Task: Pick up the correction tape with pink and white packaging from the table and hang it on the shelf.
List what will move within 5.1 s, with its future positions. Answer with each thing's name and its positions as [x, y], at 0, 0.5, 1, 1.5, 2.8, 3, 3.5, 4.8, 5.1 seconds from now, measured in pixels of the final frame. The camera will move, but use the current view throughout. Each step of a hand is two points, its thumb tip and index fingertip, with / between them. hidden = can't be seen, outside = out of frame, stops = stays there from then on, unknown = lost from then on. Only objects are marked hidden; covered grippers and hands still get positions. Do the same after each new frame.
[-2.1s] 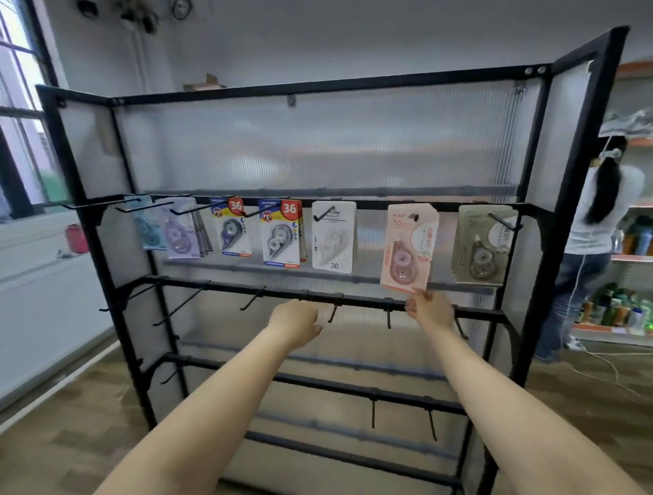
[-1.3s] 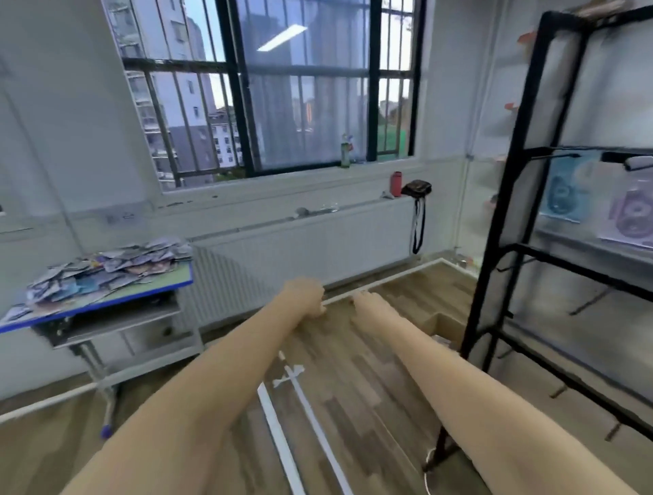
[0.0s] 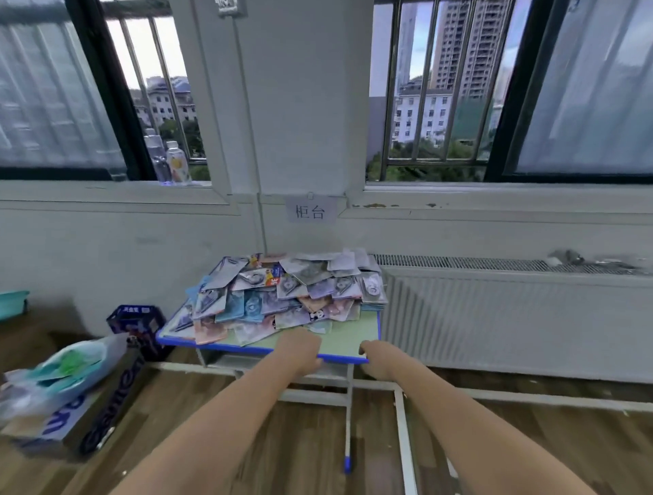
pink correction tape pack: hidden [276, 256] [276, 256] [276, 256] [276, 256] [276, 256] [286, 258] [277, 255] [274, 236]
white correction tape pack: [311, 256] [311, 256] [311, 256] [311, 256] [327, 262] [323, 264] [316, 265] [311, 265] [305, 243]
left hand: [322, 355]/[311, 346] [330, 277]/[323, 279] [323, 254]/[315, 252] [320, 264]/[320, 252] [325, 261]/[319, 253] [325, 257]/[318, 253] [297, 249]/[293, 253] [286, 247]/[284, 248] [282, 226]/[277, 230]
right hand: [365, 362]/[363, 349] [368, 279]/[367, 277] [360, 260]/[363, 260] [351, 259]/[354, 263] [355, 260]/[355, 262] [354, 260]/[355, 265] [355, 258]/[358, 268] [310, 248]/[311, 253] [312, 232]/[310, 236]

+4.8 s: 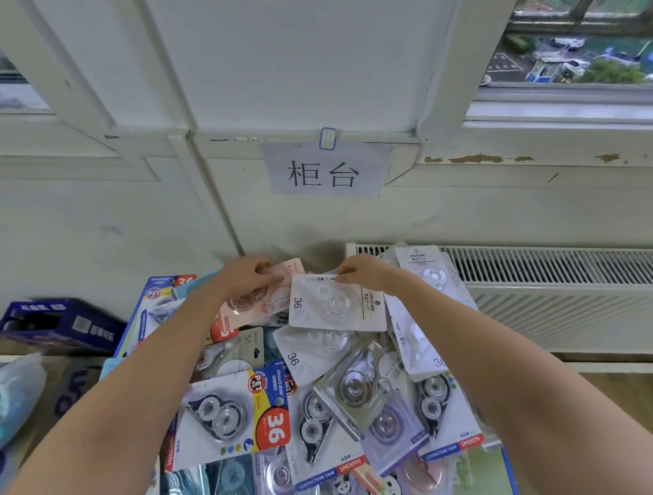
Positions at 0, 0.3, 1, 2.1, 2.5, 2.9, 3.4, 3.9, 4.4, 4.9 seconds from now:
pink correction tape pack: [263, 296] [251, 266] [357, 350] outside outside hidden hidden hidden hidden hidden
white correction tape pack: [337, 302] [322, 263] [399, 294] [430, 387] outside hidden hidden hidden hidden hidden
left hand: [281, 274]/[275, 264] [266, 233]/[255, 239] [366, 310]/[343, 285] [368, 398]/[352, 371] [453, 457]/[456, 443] unknown
right hand: [336, 277]/[337, 281] [340, 246]/[337, 252] [439, 292]/[434, 289] [462, 459]/[490, 450] outside unknown

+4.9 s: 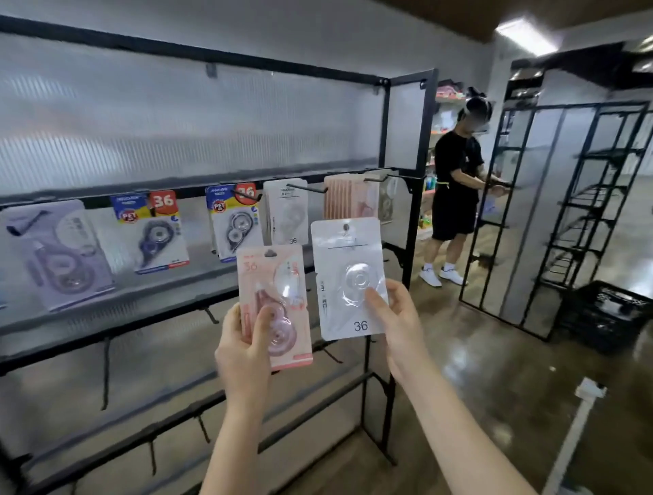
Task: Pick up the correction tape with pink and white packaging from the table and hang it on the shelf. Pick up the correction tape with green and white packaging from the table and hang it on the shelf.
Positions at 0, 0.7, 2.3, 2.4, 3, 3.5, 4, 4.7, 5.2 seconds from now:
pink correction tape pack: [276, 306] [298, 244] hidden [382, 216] [365, 210] [358, 212] hidden hidden hidden
white correction tape pack: [350, 278] [331, 222] [291, 214] [291, 214] [291, 214] [291, 214] [291, 214] hidden hidden
left hand: [269, 304]/[265, 305] [293, 245]/[288, 238] unknown
right hand: [364, 289]/[369, 283] [336, 227]/[341, 224] unknown

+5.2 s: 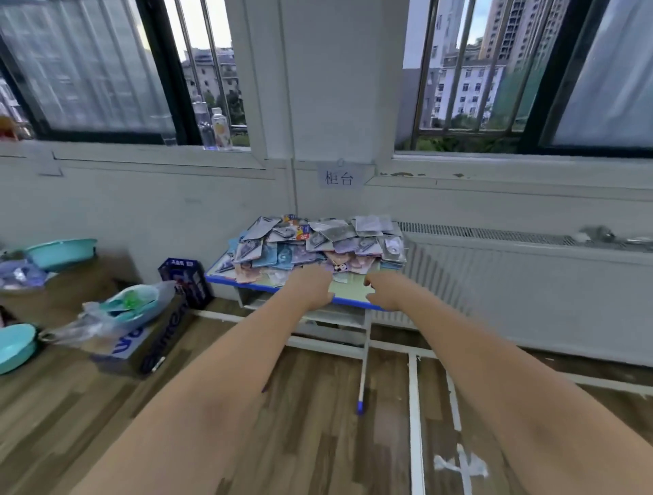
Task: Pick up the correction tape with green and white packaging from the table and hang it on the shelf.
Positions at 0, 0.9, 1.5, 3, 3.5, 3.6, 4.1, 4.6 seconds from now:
green correction tape pack: hidden [337, 224] [344, 229] [326, 184] [408, 158] [437, 168] outside hidden
white correction tape pack: [368, 225] [368, 225] [367, 223] [357, 186] [446, 172] [480, 190] hidden hidden
left hand: [334, 291]/[326, 276] [331, 228]/[326, 229] [346, 230]/[338, 227] [328, 185]/[325, 188] [405, 158]/[402, 162] [431, 167]/[432, 171] outside unknown
right hand: [368, 292]/[366, 279] [365, 230]/[368, 231] [364, 221]/[380, 223] [360, 187]/[362, 192] [448, 183]/[449, 179] [483, 201]/[481, 197] unknown

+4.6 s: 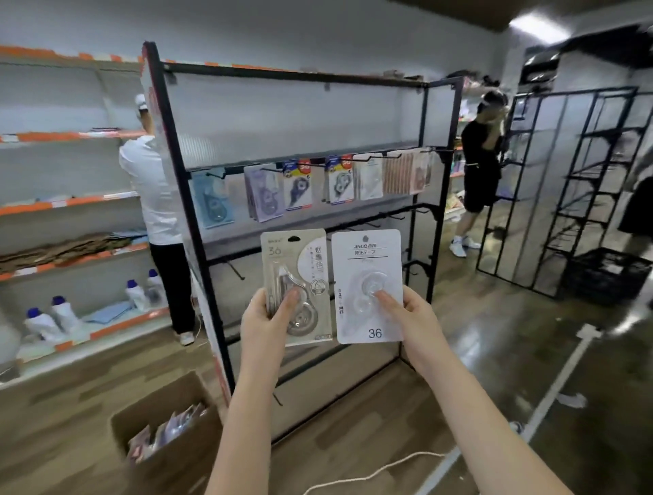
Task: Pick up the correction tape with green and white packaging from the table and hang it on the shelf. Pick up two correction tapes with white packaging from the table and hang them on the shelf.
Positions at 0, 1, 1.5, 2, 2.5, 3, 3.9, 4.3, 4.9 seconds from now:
green correction tape pack: [297, 287] [403, 207] [380, 192] [372, 191] [391, 199] [442, 184] [420, 170] stops
white correction tape pack: [368, 286] [441, 202] [409, 178] [385, 176] [373, 175] stops
left hand: [297, 286]/[296, 297] [413, 200]/[410, 202] [388, 187]/[386, 187] [380, 185]/[376, 182] [401, 192]/[400, 191] [454, 179]/[452, 178] [436, 167]/[429, 171] [433, 191]/[424, 194] [365, 246]/[351, 242]
right hand: [376, 293]/[371, 289] [445, 203]/[440, 203] [411, 181]/[411, 177] [384, 177]/[381, 180] [380, 201]/[378, 201] [436, 215]/[429, 215] [454, 209]/[446, 208] [452, 205]/[444, 203] [378, 242]/[365, 238]

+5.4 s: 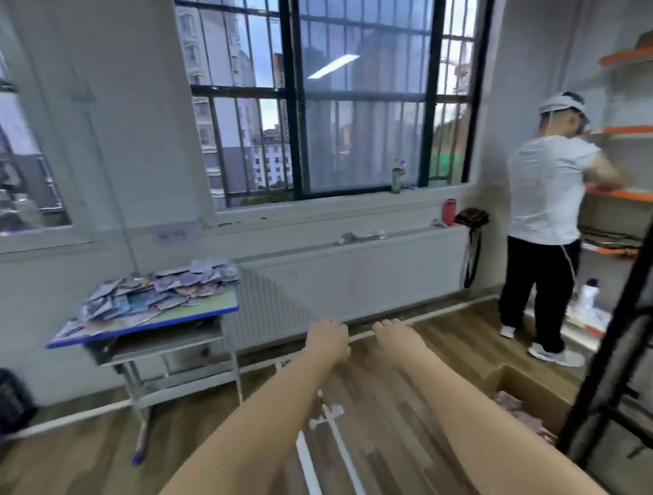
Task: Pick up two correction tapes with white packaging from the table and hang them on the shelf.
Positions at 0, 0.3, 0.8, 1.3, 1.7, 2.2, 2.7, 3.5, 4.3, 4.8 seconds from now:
white correction tape pack: hidden hidden [202, 266] [202, 266] [202, 266] [204, 267] [204, 268] [195, 261] [251, 216] [315, 243]
white correction tape pack: hidden hidden [219, 260] [219, 260] [219, 260] [218, 259] [219, 263] [224, 250] [265, 215] [305, 245]
left hand: [347, 342]/[338, 329] [247, 313]/[240, 306] [193, 298]/[184, 296] [195, 270]/[190, 269] [201, 260]/[195, 262] [208, 261]/[193, 260] [209, 263]/[191, 260] [197, 256]/[189, 257] [248, 216]/[248, 219] [300, 240]/[308, 250]
right hand: [383, 339]/[377, 323] [281, 308]/[277, 299] [225, 289]/[221, 285] [227, 269]/[229, 268] [227, 255]/[229, 254] [219, 255]/[226, 256] [219, 259]/[226, 262] [225, 247]/[227, 253] [265, 217]/[269, 219] [296, 251]/[306, 251]

